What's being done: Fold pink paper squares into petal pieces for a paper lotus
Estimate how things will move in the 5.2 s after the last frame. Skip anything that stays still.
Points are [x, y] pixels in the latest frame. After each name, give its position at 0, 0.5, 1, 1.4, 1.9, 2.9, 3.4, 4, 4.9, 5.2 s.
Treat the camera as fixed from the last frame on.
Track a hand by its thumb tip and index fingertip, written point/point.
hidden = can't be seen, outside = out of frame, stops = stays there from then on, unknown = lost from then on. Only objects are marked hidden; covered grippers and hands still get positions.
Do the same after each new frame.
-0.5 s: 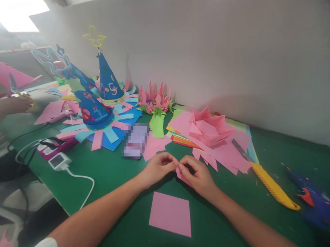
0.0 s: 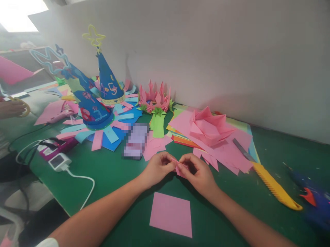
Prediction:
left hand: [181, 163]/[174, 164] [181, 164]/[176, 168] [183, 163]/[175, 167] [182, 164]/[178, 168] [183, 160]/[177, 165] [182, 159]/[178, 164] [180, 156]/[176, 162] [182, 161]/[181, 163] [181, 158]/[177, 160] [180, 158]/[174, 162]
right hand: [179, 164]/[180, 167] [181, 164]/[182, 169] [182, 169]/[178, 173] [183, 171]/[178, 173] [183, 167]/[179, 170] [182, 169]/[175, 164] [181, 170]/[172, 162] [183, 163]/[184, 168] [180, 164]/[182, 171] [180, 164]/[183, 172]

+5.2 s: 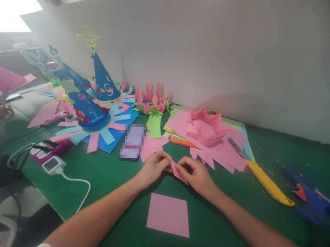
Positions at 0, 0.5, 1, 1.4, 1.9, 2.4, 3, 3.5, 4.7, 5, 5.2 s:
folded pink paper petal: [178, 172] [178, 172] [176, 171] [177, 172] [176, 177] [176, 166] [175, 164] [175, 168] [175, 161] [177, 160] [178, 160]
left hand: [177, 158]/[171, 162] [178, 161]/[171, 165] [175, 157]/[167, 161] [177, 164]/[171, 166] [171, 173]/[172, 175] [175, 163]/[168, 165] [175, 163]/[168, 165] [177, 168]/[170, 169] [177, 159]/[171, 160] [179, 163]/[175, 161] [177, 164]/[173, 161]
right hand: [176, 164]/[180, 172] [176, 165]/[179, 172] [176, 165]/[182, 173] [176, 165]/[179, 173] [177, 169]/[182, 177] [180, 159]/[181, 168] [184, 156]/[179, 166] [182, 157]/[181, 168] [177, 169]/[173, 168] stops

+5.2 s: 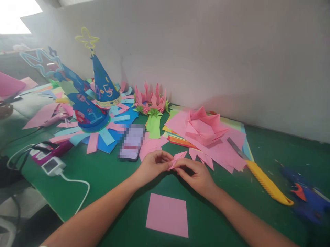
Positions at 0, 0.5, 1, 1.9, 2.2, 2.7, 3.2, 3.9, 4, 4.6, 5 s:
folded pink paper petal: [177, 160] [180, 157] [180, 159] [183, 159] [183, 159] [184, 157] [184, 158] [182, 159] [184, 160] [180, 160] [180, 159]
left hand: [177, 164]/[173, 161] [176, 166]/[177, 163] [176, 167]/[173, 164] [177, 166]/[171, 164] [175, 169]/[171, 162] [177, 165]/[168, 158] [178, 163]/[166, 158] [178, 168]/[174, 162] [176, 165]/[173, 167] [175, 164]/[170, 167] [177, 163]/[170, 166]
right hand: [178, 167]/[174, 168] [178, 165]/[178, 167] [177, 165]/[185, 160] [178, 163]/[184, 152] [180, 160]/[187, 150] [183, 157]/[190, 149] [182, 158]/[190, 148] [180, 161]/[189, 151] [178, 162]/[187, 151] [180, 162]/[180, 157] [181, 162]/[178, 160]

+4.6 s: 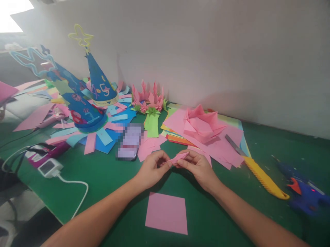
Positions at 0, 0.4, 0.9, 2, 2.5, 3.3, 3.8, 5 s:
folded pink paper petal: [178, 158] [178, 157] [179, 159] [176, 158] [174, 156] [174, 158] [174, 159] [178, 166]
right hand: [178, 160]/[178, 155] [179, 160]/[176, 159] [180, 161]/[177, 162] [178, 157]/[174, 157] [182, 156]/[175, 151] [179, 157]/[175, 156] [178, 157]/[175, 158] [171, 170]/[173, 165]

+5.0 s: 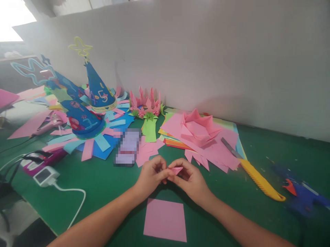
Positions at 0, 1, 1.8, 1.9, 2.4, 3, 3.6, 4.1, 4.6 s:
folded pink paper petal: [176, 171] [181, 156] stops
pink paper square: [165, 220] [165, 220] [166, 219] [169, 214] [172, 179] [173, 171] [171, 174] [174, 172] [176, 173]
left hand: [175, 170]/[163, 171] [163, 157]/[163, 164] [164, 161]/[166, 161] [166, 162]/[167, 162] [176, 175]/[174, 167] [175, 168]/[169, 162] [179, 180]/[174, 173] [176, 173]/[170, 164] [178, 172]/[171, 167]
right hand: [168, 175]/[171, 171] [179, 160]/[179, 156] outside/[158, 220] [176, 244]/[162, 215] [179, 178]/[174, 176] [181, 167]/[180, 152] [178, 171]/[178, 170] [180, 166]/[180, 159] [178, 169]/[183, 164]

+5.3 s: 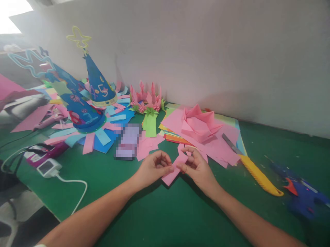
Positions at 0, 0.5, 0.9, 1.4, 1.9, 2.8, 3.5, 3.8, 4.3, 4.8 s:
pink paper square: [175, 169] [168, 166] [168, 166] [168, 167] [169, 166] [169, 167] [167, 167] [167, 168] [168, 171] [169, 169]
left hand: [177, 169]/[169, 165] [168, 164]/[170, 164] [168, 164]/[170, 164] [167, 165]/[170, 167] [166, 166]/[169, 169] [168, 165]/[170, 171] [163, 165]/[171, 168] [160, 156]/[167, 157] [162, 159]/[167, 158] [168, 168]/[172, 159]
right hand: [178, 163]/[182, 152] [177, 170]/[172, 169] [175, 173]/[167, 168] [175, 173]/[167, 169] [176, 173]/[167, 171] [182, 160]/[176, 161] [171, 188]/[163, 188] [170, 172]/[163, 169] [170, 173]/[165, 173] [174, 171]/[171, 174]

